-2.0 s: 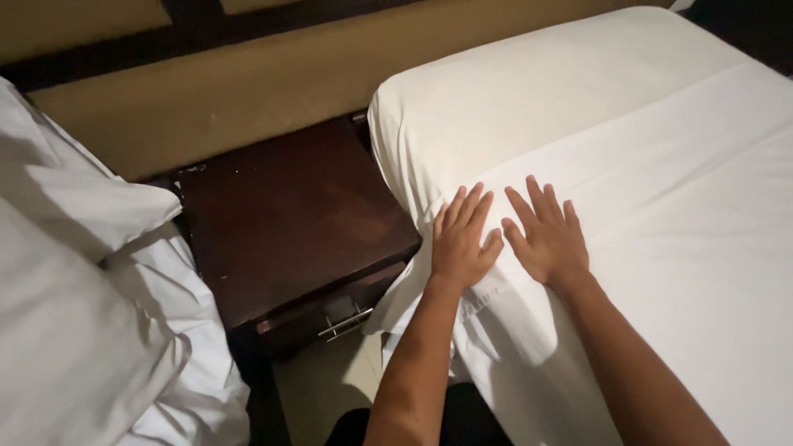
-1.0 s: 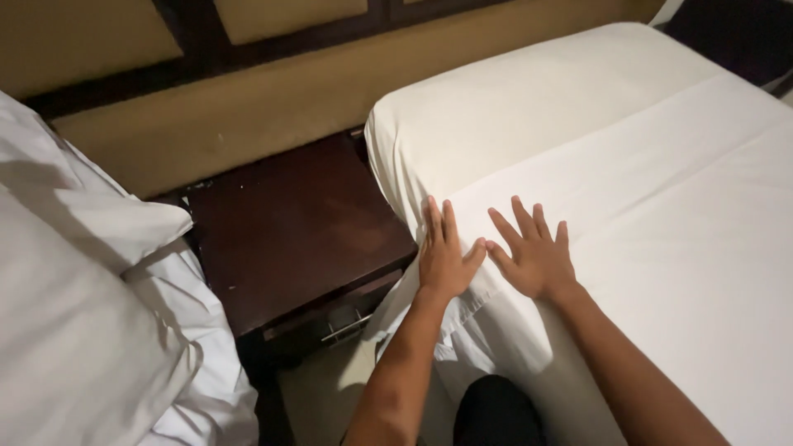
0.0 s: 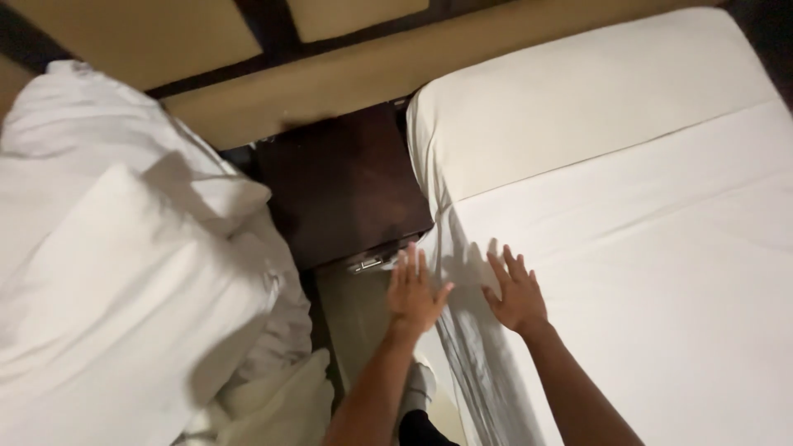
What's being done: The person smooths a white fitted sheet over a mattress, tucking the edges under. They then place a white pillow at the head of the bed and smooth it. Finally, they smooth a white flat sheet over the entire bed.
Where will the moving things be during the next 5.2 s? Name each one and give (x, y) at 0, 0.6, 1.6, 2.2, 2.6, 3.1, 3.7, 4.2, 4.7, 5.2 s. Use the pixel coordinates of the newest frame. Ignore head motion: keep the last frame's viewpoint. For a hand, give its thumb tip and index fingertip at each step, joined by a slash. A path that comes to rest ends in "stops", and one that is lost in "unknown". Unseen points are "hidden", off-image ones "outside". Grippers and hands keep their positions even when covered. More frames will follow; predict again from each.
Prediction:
white pillow: (130, 310) (130, 310) (130, 310) (130, 310) (130, 310) (130, 310) (322, 229) (324, 222) (399, 174) (496, 186)
left hand: (451, 282)/(419, 249) (325, 311)/(286, 283) (245, 313)/(186, 292) (232, 263)/(187, 240) (287, 223)/(242, 190) (297, 204)/(254, 182) (291, 196)/(266, 188) (287, 183)/(286, 171) (353, 134)/(358, 124) (465, 126)/(476, 115)
right hand: (483, 288)/(492, 254) (418, 298)/(415, 256) (355, 226)/(338, 193) (335, 190)/(317, 162) (323, 201)/(302, 164) (322, 200)/(306, 164) (322, 187)/(307, 167) (344, 163)/(325, 152) (422, 132)/(408, 117) (533, 156)/(530, 133)

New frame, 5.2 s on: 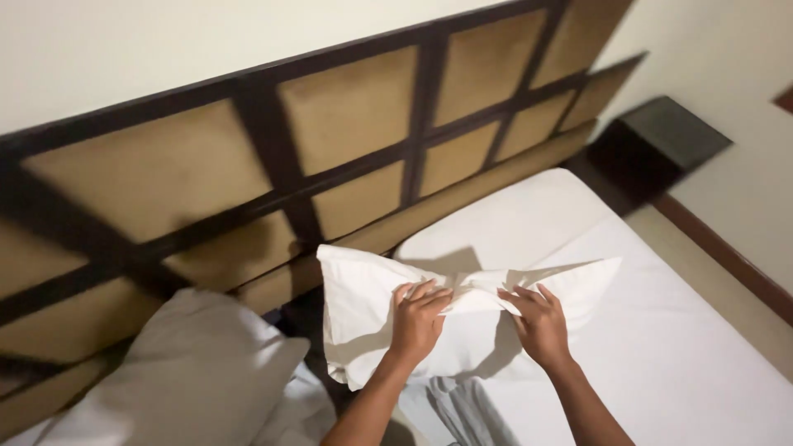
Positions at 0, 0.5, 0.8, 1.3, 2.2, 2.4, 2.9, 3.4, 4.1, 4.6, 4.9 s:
white pillow: (465, 316) (519, 332) (525, 334) (542, 303) (542, 303) (542, 303) (542, 303) (542, 303) (542, 303) (550, 267) (559, 254)
left hand: (440, 311)/(449, 299) (522, 297)/(533, 287) (537, 296)/(549, 289) (545, 283)/(547, 267) (550, 260)/(543, 240) (555, 258)/(548, 237) (560, 258)/(553, 237) (551, 249)/(549, 233) (462, 243)/(473, 238) (461, 243)/(467, 237) (476, 240)/(479, 229)
right hand: (511, 315)/(501, 294) (581, 326)/(577, 303) (590, 323)/(588, 305) (596, 305)/(599, 294) (577, 268)/(590, 257) (578, 266)/(592, 255) (582, 271)/(597, 259) (579, 267)/(591, 256) (472, 271)/(479, 256) (472, 266)/(472, 255) (492, 265)/(486, 262)

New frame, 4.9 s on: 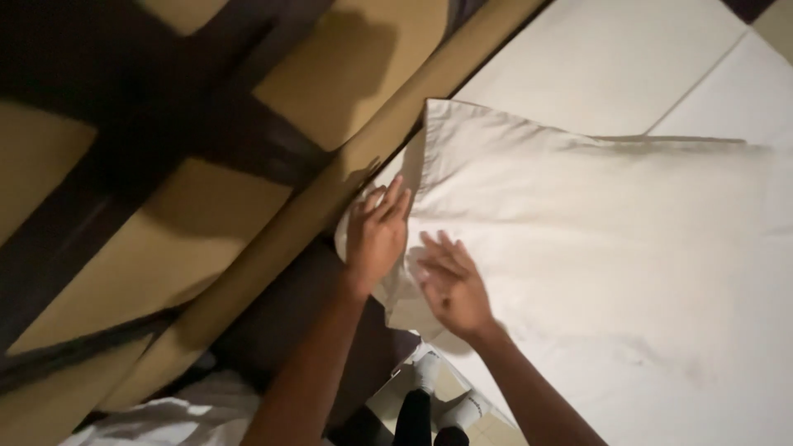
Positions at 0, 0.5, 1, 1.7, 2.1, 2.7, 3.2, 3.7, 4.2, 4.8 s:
white pillow: (576, 242) (666, 232) (666, 232) (666, 232) (666, 232) (706, 276) (747, 394) (772, 320) (751, 275) (751, 275)
left hand: (401, 216)/(409, 192) (523, 248)/(514, 204) (536, 242)/(523, 199) (518, 299)/(510, 258) (473, 268)/(512, 236) (535, 263)/(570, 233) (566, 252)/(569, 244) (576, 297)/(585, 260) (542, 288)/(543, 253) (573, 262)/(565, 215)
right hand: (421, 276)/(416, 264) (612, 261)/(636, 229) (608, 252)/(631, 221) (566, 333)/(579, 285) (615, 313)/(605, 270) (715, 307)/(720, 267) (718, 326)/(723, 296) (664, 308)/(710, 274) (629, 314)/(671, 281) (617, 287)/(654, 253)

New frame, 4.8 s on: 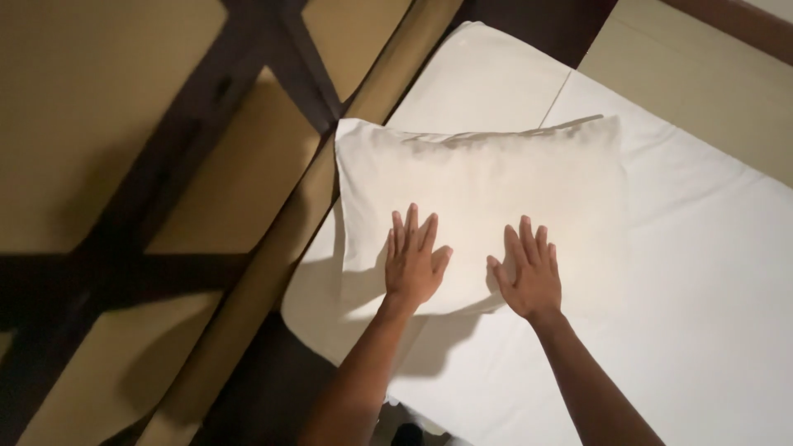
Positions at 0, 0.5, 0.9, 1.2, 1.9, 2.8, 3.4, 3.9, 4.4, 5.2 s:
left hand: (450, 252)/(432, 215) (439, 268)/(423, 237) (437, 291)/(418, 260) (430, 292)/(412, 262) (434, 290)/(421, 259) (465, 261)/(454, 227) (512, 251)/(505, 221) (542, 224)/(535, 194) (552, 209)/(543, 175) (537, 238)/(527, 200)
right hand: (492, 263)/(511, 226) (486, 252)/(501, 218) (487, 270)/(500, 235) (483, 278)/(495, 243) (488, 280)/(504, 247) (538, 277)/(549, 246) (577, 291)/(597, 270) (544, 239)/(561, 212) (539, 237)/(559, 209) (545, 245)/(565, 217)

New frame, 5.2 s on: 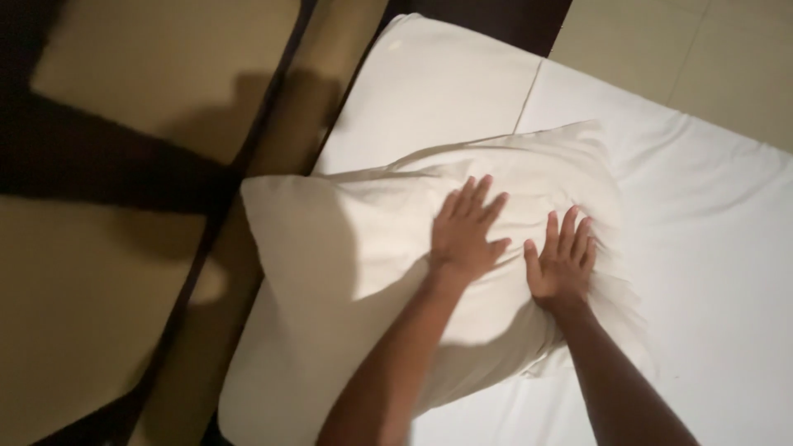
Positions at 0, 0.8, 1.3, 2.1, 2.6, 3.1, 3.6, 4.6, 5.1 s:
white pillow: (446, 273) (446, 273) (446, 273) (446, 273) (446, 273) (446, 273) (472, 219) (460, 224) (383, 235)
left hand: (510, 240)/(504, 193) (392, 221)/(371, 184) (350, 200)/(331, 163) (390, 182)/(369, 142) (386, 254)/(376, 217) (403, 250)/(392, 204) (439, 240)/(471, 185) (454, 226)/(468, 203) (382, 211)/(383, 180)
right hand: (525, 246)/(555, 215) (442, 220)/(462, 181) (393, 221)/(408, 182) (420, 193)/(439, 154) (422, 207)/(445, 173) (468, 271)/(516, 242) (451, 259)/(515, 236) (490, 249)/(522, 221) (438, 217)/(441, 181)

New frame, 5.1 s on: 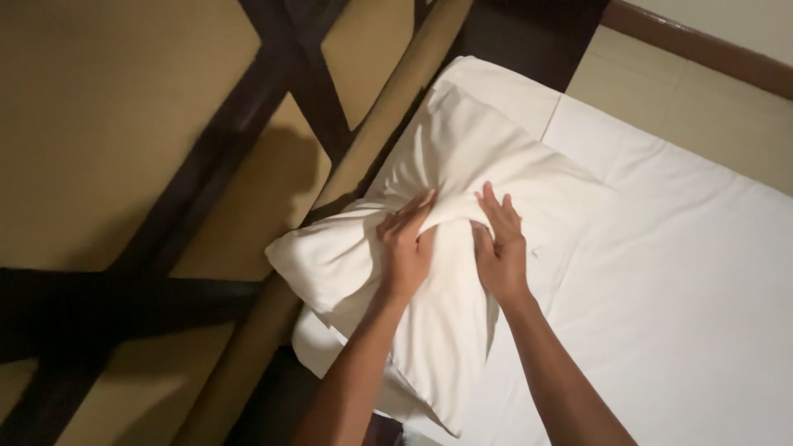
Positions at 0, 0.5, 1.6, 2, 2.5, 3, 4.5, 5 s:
white pillow: (440, 242) (430, 235) (428, 228) (441, 219) (446, 204) stops
left hand: (432, 224)/(432, 196) (421, 252)/(403, 214) (413, 231)/(412, 214) (425, 206)/(425, 186) (434, 239)/(407, 197) (439, 234)/(413, 199) (412, 321)/(416, 271) (393, 353)/(388, 286)
right hand: (479, 225)/(480, 194) (458, 251)/(479, 217) (460, 228)/(467, 205) (487, 198)/(495, 174) (439, 232)/(456, 189) (439, 225)/(451, 193) (486, 345)/(495, 302) (560, 380)/(584, 325)

